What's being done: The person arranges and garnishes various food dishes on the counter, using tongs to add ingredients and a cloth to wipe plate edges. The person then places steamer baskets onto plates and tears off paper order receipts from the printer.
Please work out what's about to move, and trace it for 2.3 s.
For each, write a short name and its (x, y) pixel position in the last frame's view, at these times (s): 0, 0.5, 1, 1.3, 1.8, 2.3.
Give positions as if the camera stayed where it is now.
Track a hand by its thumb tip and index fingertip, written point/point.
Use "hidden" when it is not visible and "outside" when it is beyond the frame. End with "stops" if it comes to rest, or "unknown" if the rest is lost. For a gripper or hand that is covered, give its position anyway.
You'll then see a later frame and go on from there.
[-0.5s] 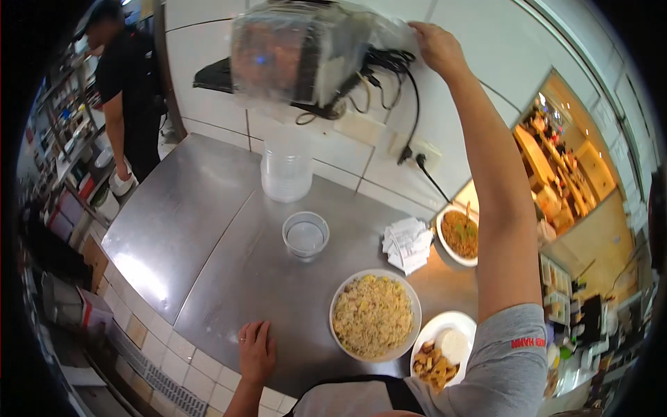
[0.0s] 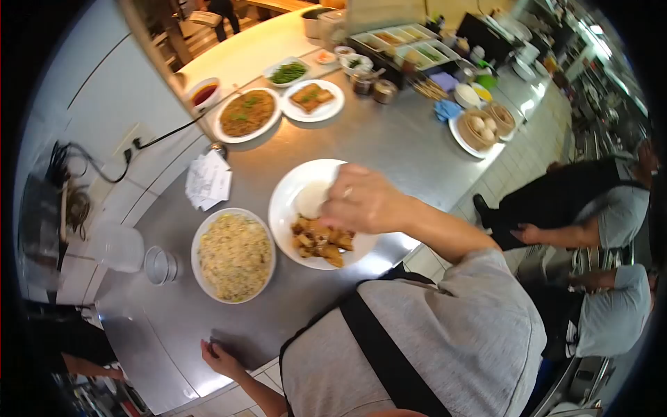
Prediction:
white plate with bamboo steamer of dumplings: (476, 132) (476, 132) (475, 139) (472, 140) (468, 141) (436, 149)
left hand: (213, 346)/(202, 340) (336, 268)/(325, 259) (437, 198)/(433, 192) (444, 175)/(439, 169) (451, 153)/(440, 145) (423, 175)/(409, 173)
right hand: (330, 214)/(327, 206) (499, 146)/(497, 143) (492, 162)/(488, 153) (511, 144)/(509, 139) (502, 103)/(501, 104) (494, 104)/(494, 103)

